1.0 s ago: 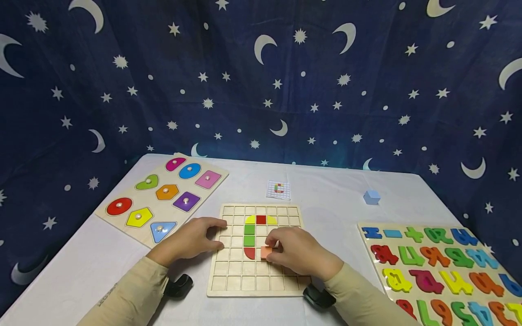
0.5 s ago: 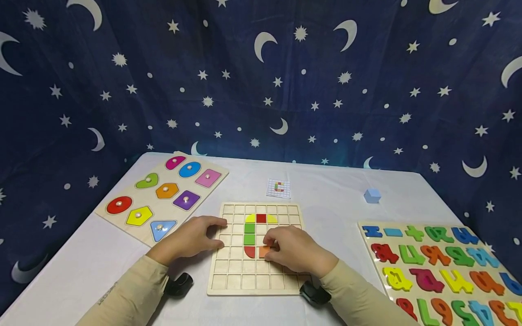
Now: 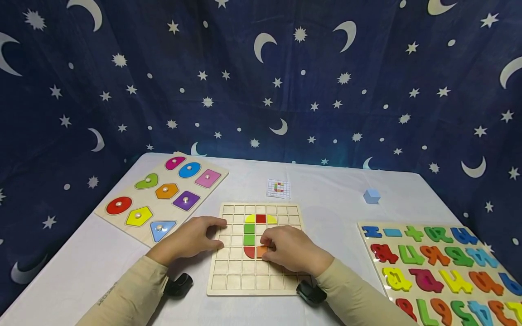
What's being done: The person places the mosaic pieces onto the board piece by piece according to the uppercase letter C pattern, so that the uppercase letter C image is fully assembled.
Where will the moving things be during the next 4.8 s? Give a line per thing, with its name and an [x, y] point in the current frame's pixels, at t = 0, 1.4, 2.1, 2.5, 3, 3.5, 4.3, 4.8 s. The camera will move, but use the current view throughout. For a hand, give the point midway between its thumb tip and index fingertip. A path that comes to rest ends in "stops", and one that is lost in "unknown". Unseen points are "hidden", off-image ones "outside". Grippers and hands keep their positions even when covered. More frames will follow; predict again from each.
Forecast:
right hand: [265, 254] [293, 244] [315, 255] [315, 254] [316, 253] [317, 257] stops

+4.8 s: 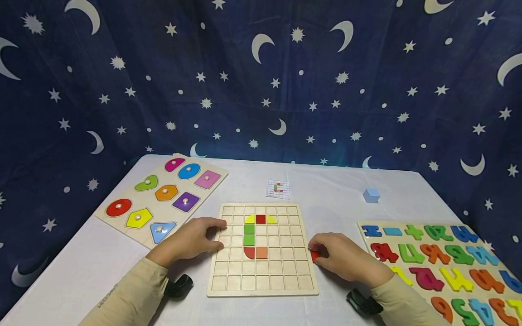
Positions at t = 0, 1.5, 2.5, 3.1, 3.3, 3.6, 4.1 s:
red quarter-circle mosaic tile: [315, 256] [298, 245] [277, 251] stops
right hand: [314, 259] [297, 247] [275, 252] stops

